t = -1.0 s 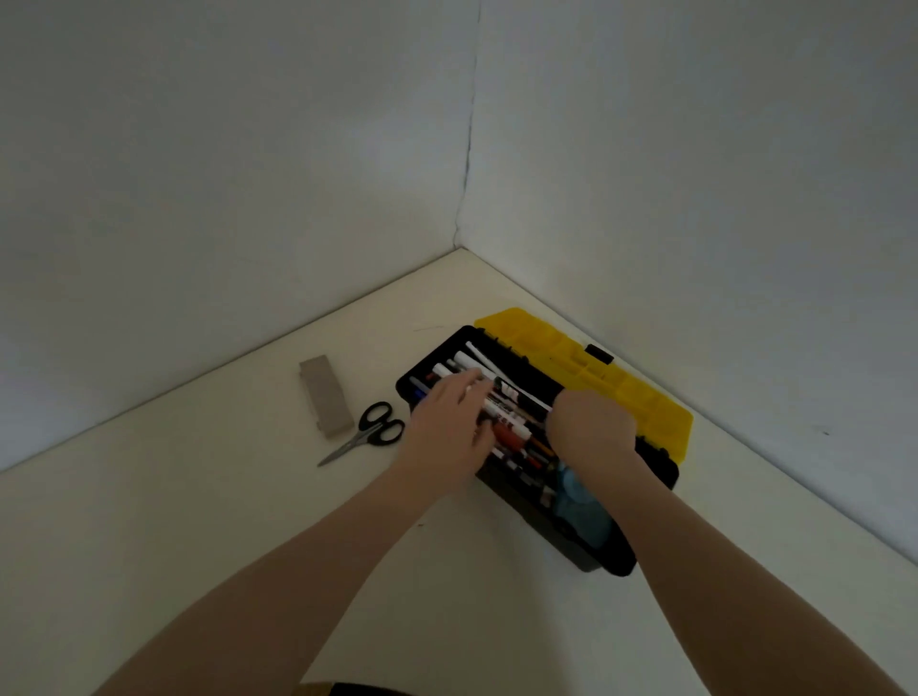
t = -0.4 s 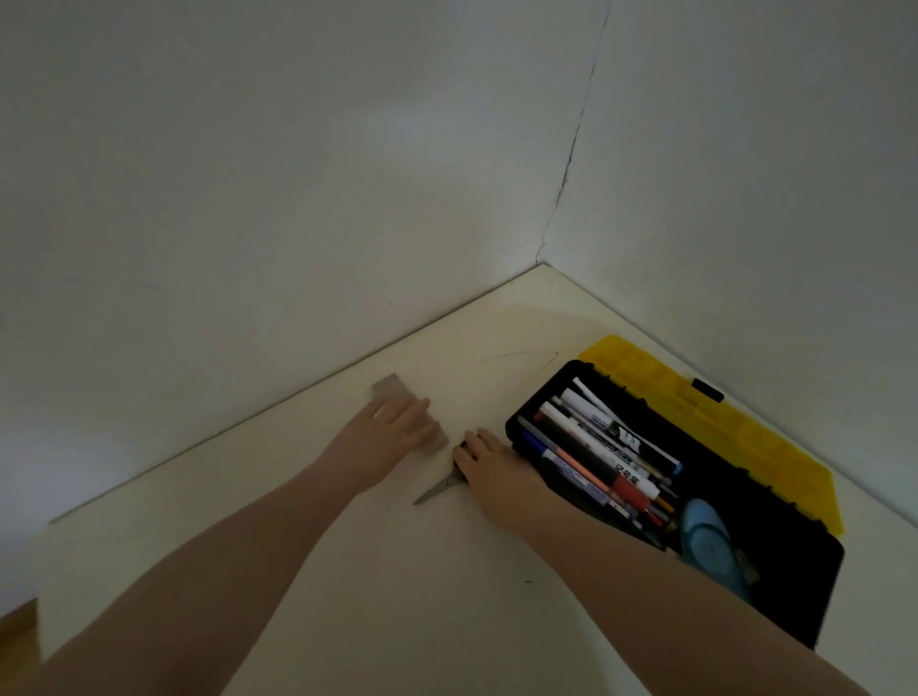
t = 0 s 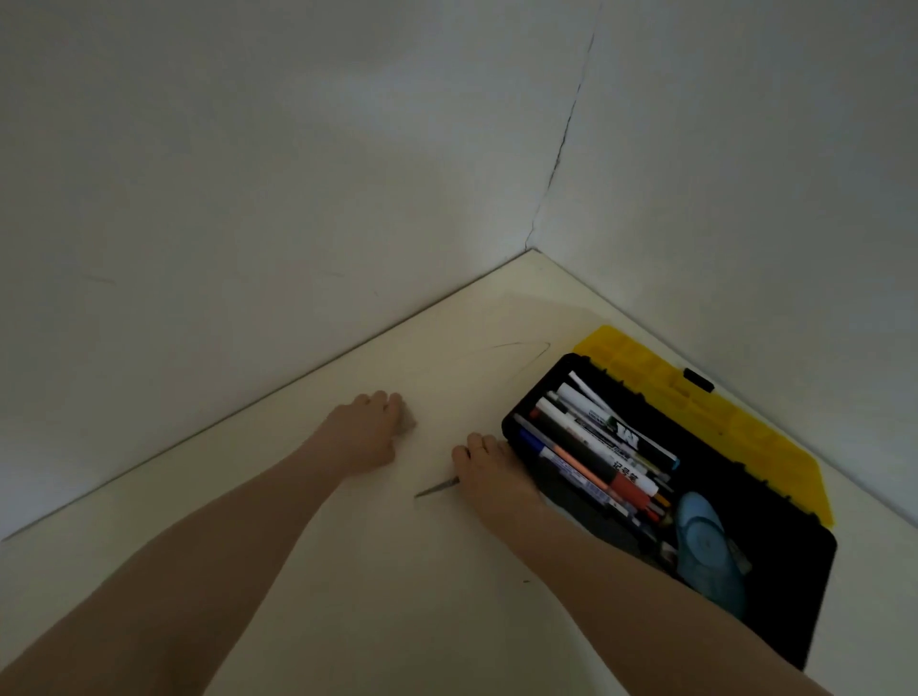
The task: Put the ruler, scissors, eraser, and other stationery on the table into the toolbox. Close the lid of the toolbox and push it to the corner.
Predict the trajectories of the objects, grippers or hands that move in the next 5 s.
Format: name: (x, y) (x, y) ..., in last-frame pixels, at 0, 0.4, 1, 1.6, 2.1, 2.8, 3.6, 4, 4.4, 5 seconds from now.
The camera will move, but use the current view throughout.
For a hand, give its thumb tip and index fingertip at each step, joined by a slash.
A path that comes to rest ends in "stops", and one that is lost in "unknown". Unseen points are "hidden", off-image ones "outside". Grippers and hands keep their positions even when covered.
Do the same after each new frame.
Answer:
black toolbox with yellow lid: (677, 474) (677, 474) (664, 475) (510, 455) (467, 460) (467, 460) (467, 460) (467, 460) (467, 460) (477, 425)
black-handled scissors: (452, 482) (562, 401) (677, 446) (529, 414) (517, 404) (568, 425) (549, 452) (515, 481) (543, 497) (543, 497)
translucent plastic case: (393, 420) (409, 446) (509, 428) (310, 558) (428, 530) (569, 493) (526, 512) (507, 500) (525, 496) (525, 496)
left hand: (387, 433)/(396, 394) (439, 373)/(439, 420) (529, 429)/(516, 433) (363, 498)/(350, 515) (474, 435)/(473, 470) (499, 504)/(492, 454) (483, 501)/(479, 440) (485, 493)/(484, 429) (422, 430)/(416, 393) (370, 338)/(367, 330)
right hand: (473, 468)/(464, 450) (546, 403)/(531, 404) (673, 463)/(680, 436) (523, 420)/(513, 389) (477, 404)/(469, 398) (543, 437)/(548, 437) (540, 452)/(537, 451) (500, 511)/(515, 464) (572, 420)/(580, 410) (589, 337)/(587, 350)

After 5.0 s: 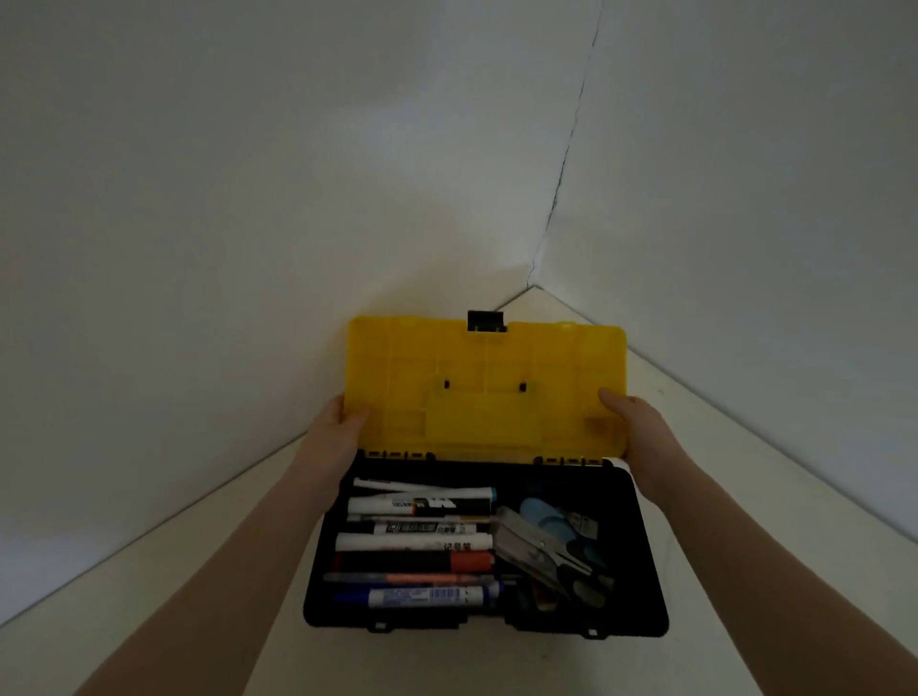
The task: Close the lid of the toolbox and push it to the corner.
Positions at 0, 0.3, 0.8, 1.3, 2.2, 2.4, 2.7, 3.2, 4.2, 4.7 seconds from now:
black toolbox with yellow lid: (485, 481) (485, 487) (473, 544) (492, 527) (504, 489) (502, 487) (505, 483) (509, 479) (542, 480) (585, 413)
left hand: (370, 397)/(368, 385) (385, 370)/(359, 328) (364, 507)/(379, 437) (428, 610)/(440, 531) (438, 539)/(450, 470) (443, 534)/(452, 467) (439, 539)/(453, 468) (442, 525)/(454, 460) (503, 455)/(452, 464) (571, 400)/(514, 385)
right hand: (596, 386)/(595, 397) (616, 372)/(600, 326) (473, 442)/(498, 437) (476, 630)/(482, 605) (451, 612)/(467, 476) (462, 567)/(465, 465) (477, 558)/(466, 433) (472, 549)/(484, 439) (578, 527)/(593, 454) (691, 464)/(680, 480)

